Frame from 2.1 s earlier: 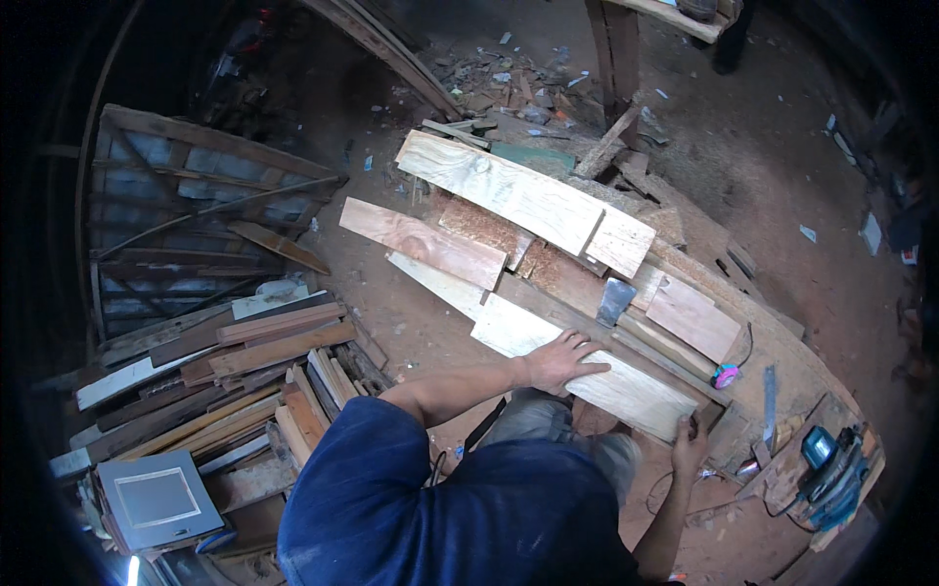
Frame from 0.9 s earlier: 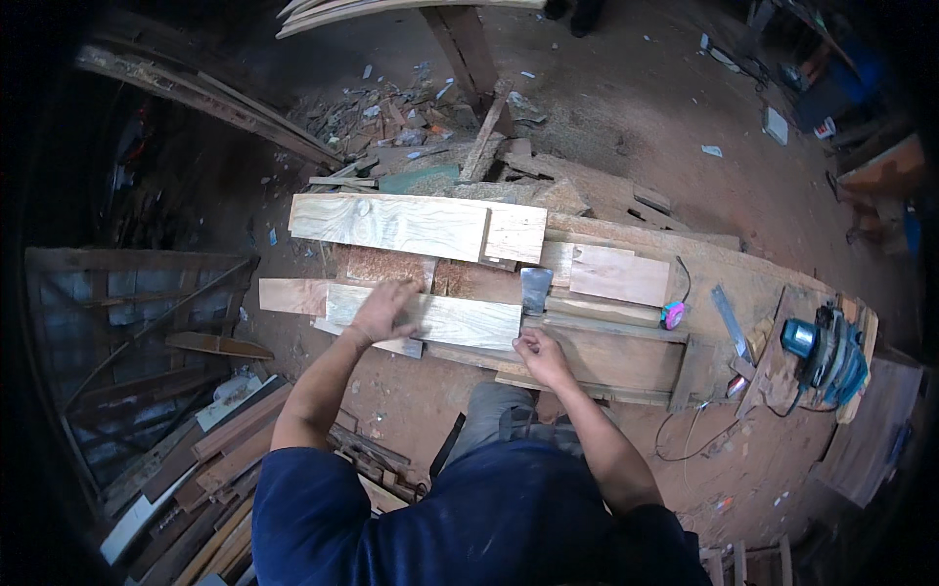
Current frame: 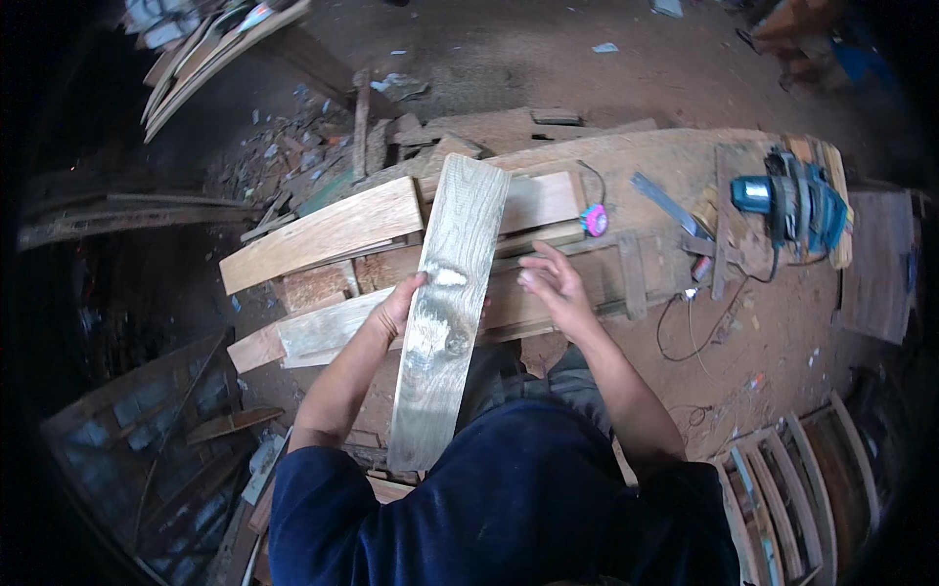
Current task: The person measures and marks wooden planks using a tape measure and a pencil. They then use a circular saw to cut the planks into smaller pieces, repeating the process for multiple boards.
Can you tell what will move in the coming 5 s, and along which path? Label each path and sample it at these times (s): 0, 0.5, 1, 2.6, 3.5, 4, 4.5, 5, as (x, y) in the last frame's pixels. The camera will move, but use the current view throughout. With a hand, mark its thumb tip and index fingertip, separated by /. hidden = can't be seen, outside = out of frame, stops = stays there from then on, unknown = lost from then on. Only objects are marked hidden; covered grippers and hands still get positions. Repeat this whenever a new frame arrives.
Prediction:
pale plank with dark knot: (446, 308) (542, 279) (571, 284) (570, 294) (537, 244) (564, 294) (585, 287) (580, 288)
cross-shaped wooden saw guide: (720, 223) (720, 223) (723, 231) (696, 245) (688, 249) (672, 252) (614, 251) (622, 259)
left hand: (421, 274)/(474, 282) (559, 290)/(531, 259) (600, 312)/(603, 256) (548, 340)/(544, 299) (505, 257)/(495, 258) (537, 295)/(524, 283) (621, 318)/(609, 260) (628, 316)/(607, 257)
right hand: (527, 275)/(532, 246) (653, 276)/(665, 265) (711, 276)/(726, 261) (725, 319)/(728, 294) (711, 323)/(716, 301) (696, 316)/(702, 303) (636, 314)/(641, 300) (673, 292)/(674, 282)

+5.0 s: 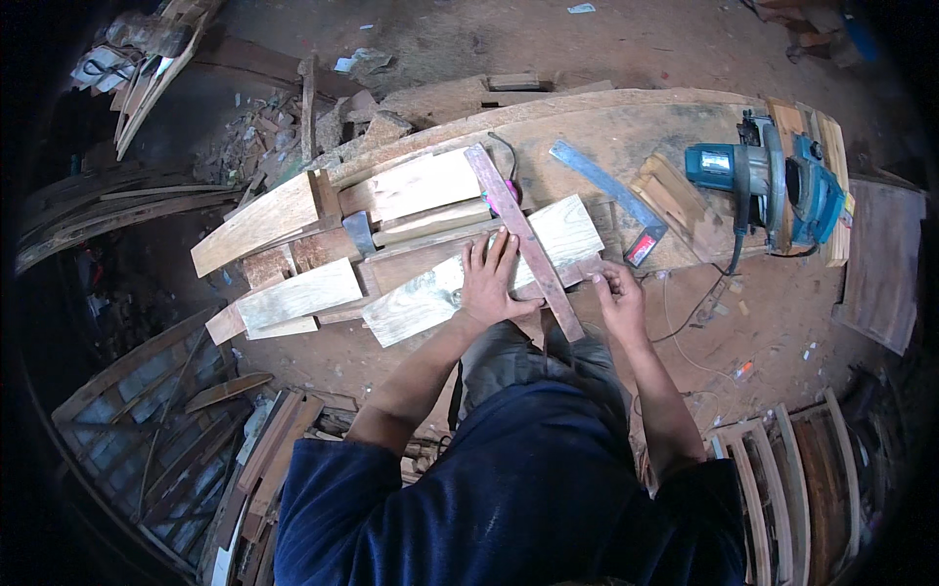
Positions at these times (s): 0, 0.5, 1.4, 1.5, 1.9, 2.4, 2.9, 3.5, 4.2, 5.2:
teal circular saw: (741, 173) (741, 173) (740, 172) (745, 175) (743, 169) (740, 250) (637, 313) (627, 310) stops
left hand: (540, 303)/(512, 238) (540, 302)/(514, 239) (549, 303)/(537, 254) (553, 306)/(552, 262) (539, 302)/(522, 240) (539, 302)/(518, 241) stops
right hand: (598, 279)/(602, 267) (685, 248)/(686, 239) (732, 210)/(762, 197) (733, 205)/(756, 191) (730, 182)/(740, 170) (760, 288)/(761, 278) (665, 349)/(664, 330) (656, 344)/(658, 331) stops

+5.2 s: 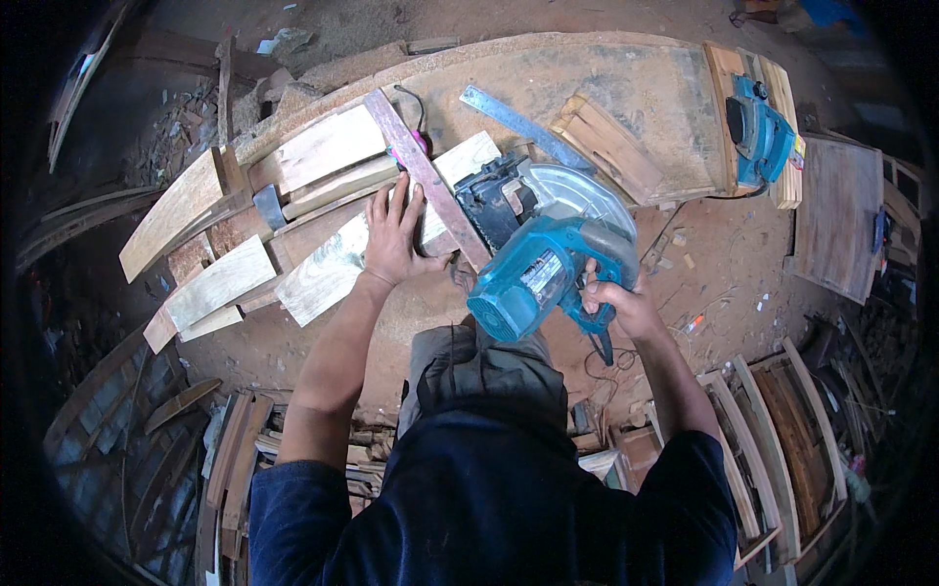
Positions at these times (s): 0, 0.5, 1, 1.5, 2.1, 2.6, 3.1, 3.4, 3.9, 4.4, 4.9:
cross-shaped wooden saw guide: (430, 185) (428, 183) (427, 180) (426, 180) (421, 178) (422, 179) (424, 181) (427, 183) (433, 195) (405, 212) (319, 165)
teal circular saw: (552, 249) (547, 245) (541, 233) (535, 224) (524, 201) (514, 183) (505, 168) (497, 160) (470, 119) (670, 87) (682, 113)
left hand: (445, 256)/(421, 187) (447, 256)/(422, 187) (449, 261)/(422, 187) (450, 262)/(421, 190) (451, 260)/(421, 191) (453, 262)/(423, 193) (451, 263)/(421, 193) (450, 264)/(423, 198) (451, 260)/(424, 198) (416, 271)/(401, 245) (335, 201)/(316, 188)
right hand: (592, 289)/(590, 271) (589, 282)/(589, 265) (585, 268)/(584, 253) (581, 257)/(579, 242) (572, 235)/(568, 220) (563, 213)/(559, 201) (556, 200)/(549, 180) (548, 190)/(541, 172) (507, 138)/(499, 123) (670, 108)/(671, 96) (551, 117)/(555, 91)

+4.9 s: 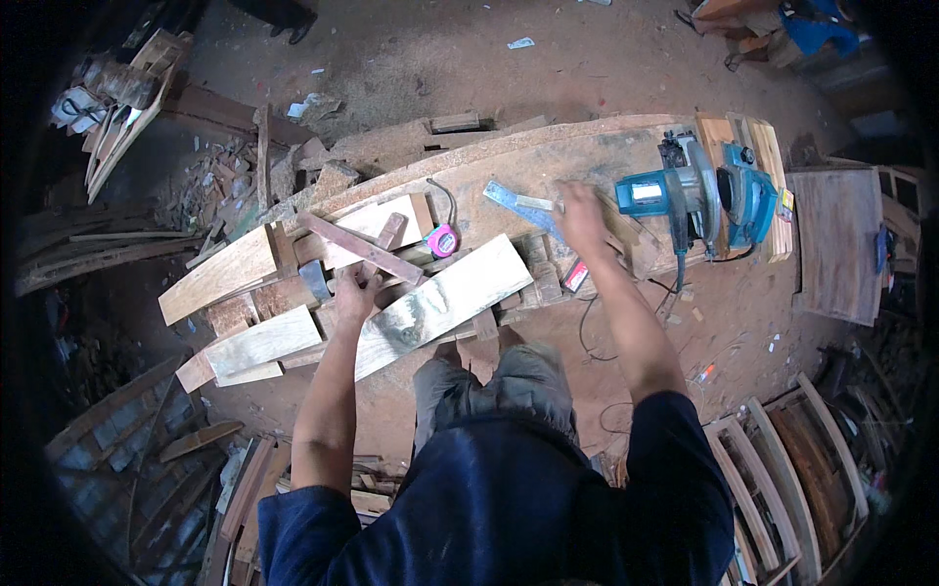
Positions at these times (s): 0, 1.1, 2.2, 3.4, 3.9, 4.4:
pale plank with dark knot: (431, 306) (299, 336) (415, 345) (411, 332) stops
cross-shaped wooden saw guide: (362, 248) (357, 228) stops
pink and turquoise tape measure: (442, 240) (442, 240) (442, 240) (442, 240) (461, 231) (486, 203)
left hand: (377, 280)/(359, 267) (264, 388)/(289, 322) (309, 350)/(324, 341) (340, 367)/(340, 360) (310, 388)/(326, 392) (368, 406)/(386, 408)
right hand: (562, 208)/(565, 184) (427, 390)/(404, 322) (447, 331)/(469, 320) (445, 340)/(426, 296) (455, 252)/(458, 215) (473, 205)/(482, 200)

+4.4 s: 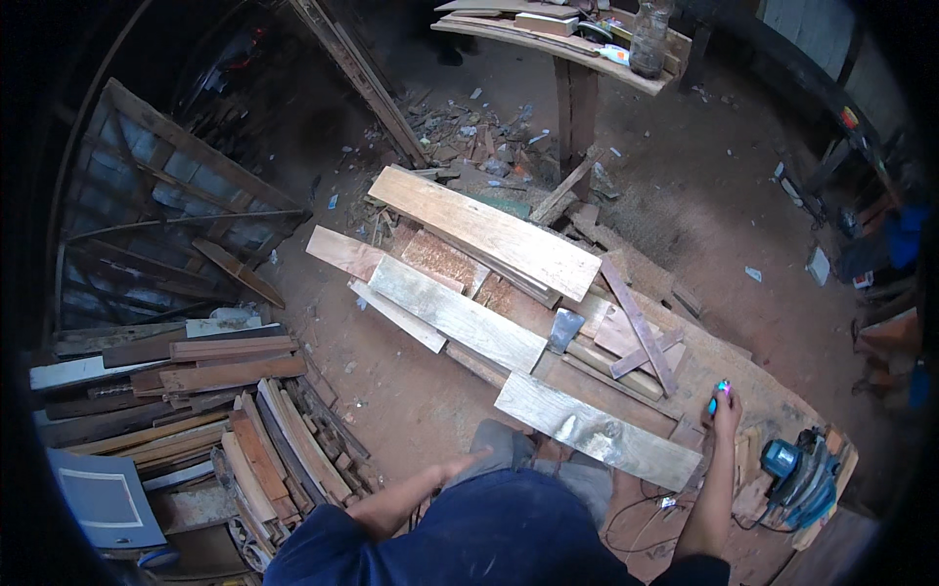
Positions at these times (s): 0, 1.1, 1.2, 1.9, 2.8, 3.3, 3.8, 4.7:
pink and turquoise tape measure: (719, 397) (655, 458) (657, 459) (704, 485) (709, 477) stops
black pencil: hidden hidden hidden hidden hidden (736, 574) (683, 502) (686, 499)
left hand: (480, 441)/(482, 452) (500, 384)/(499, 377) (506, 385)/(505, 379) (556, 393)/(554, 379) (691, 473)/(695, 463) stops
right hand: (714, 392)/(716, 392) (637, 457)/(655, 456) (642, 459)/(660, 457) (688, 483)/(703, 480) (775, 577)/(786, 559) (753, 554)/(753, 556) (679, 482)/(681, 486) (680, 478)/(682, 481)

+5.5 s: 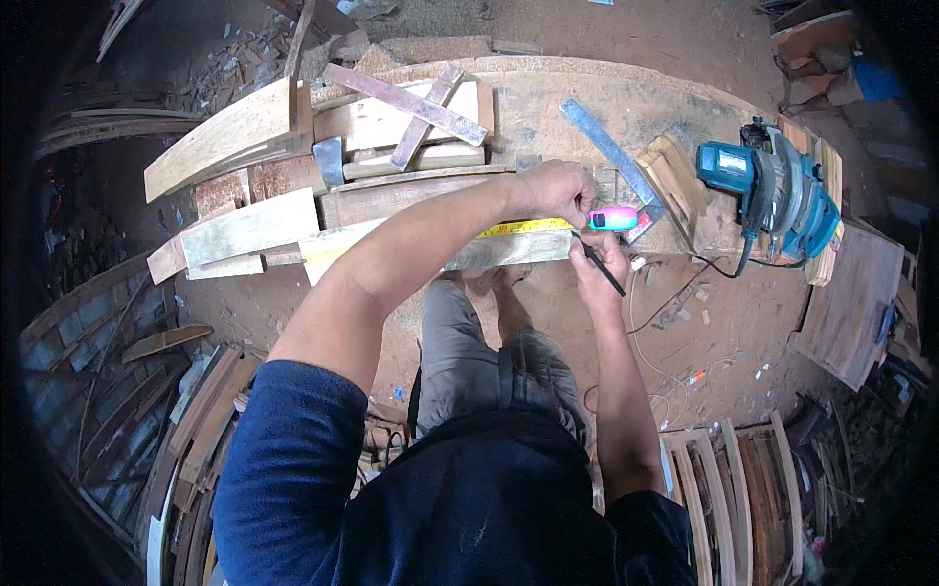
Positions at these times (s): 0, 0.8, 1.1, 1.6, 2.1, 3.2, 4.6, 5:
pale plank with dark knot: (437, 243) (437, 243) (437, 243) (437, 243) (450, 237) (462, 235) (448, 235) (448, 235)
pink and turquoise tape measure: (613, 218) (535, 190) (392, 180) (291, 189) (304, 180) stops
metal try square with red label: (618, 161) (618, 161) (611, 160) (619, 170) (714, 205) (541, 193) (548, 192) (555, 192)
black pencil: (600, 265) (638, 203) (637, 201) (664, 224) (720, 275) (553, 283) (597, 204) (607, 267)
left hand: (577, 225)/(580, 212) (535, 218)/(517, 186) (401, 201)/(389, 184) (289, 185)/(298, 199) (379, 211)/(373, 200) (507, 290)/(549, 251) (505, 295)/(554, 253) (512, 292)/(553, 250)
right hand: (572, 242)/(580, 244) (622, 192)/(616, 188) (626, 209)/(653, 210) (642, 218)/(646, 228) (701, 259)/(695, 256) (529, 276)/(532, 269) (582, 205)/(583, 208) (592, 251)/(596, 247)

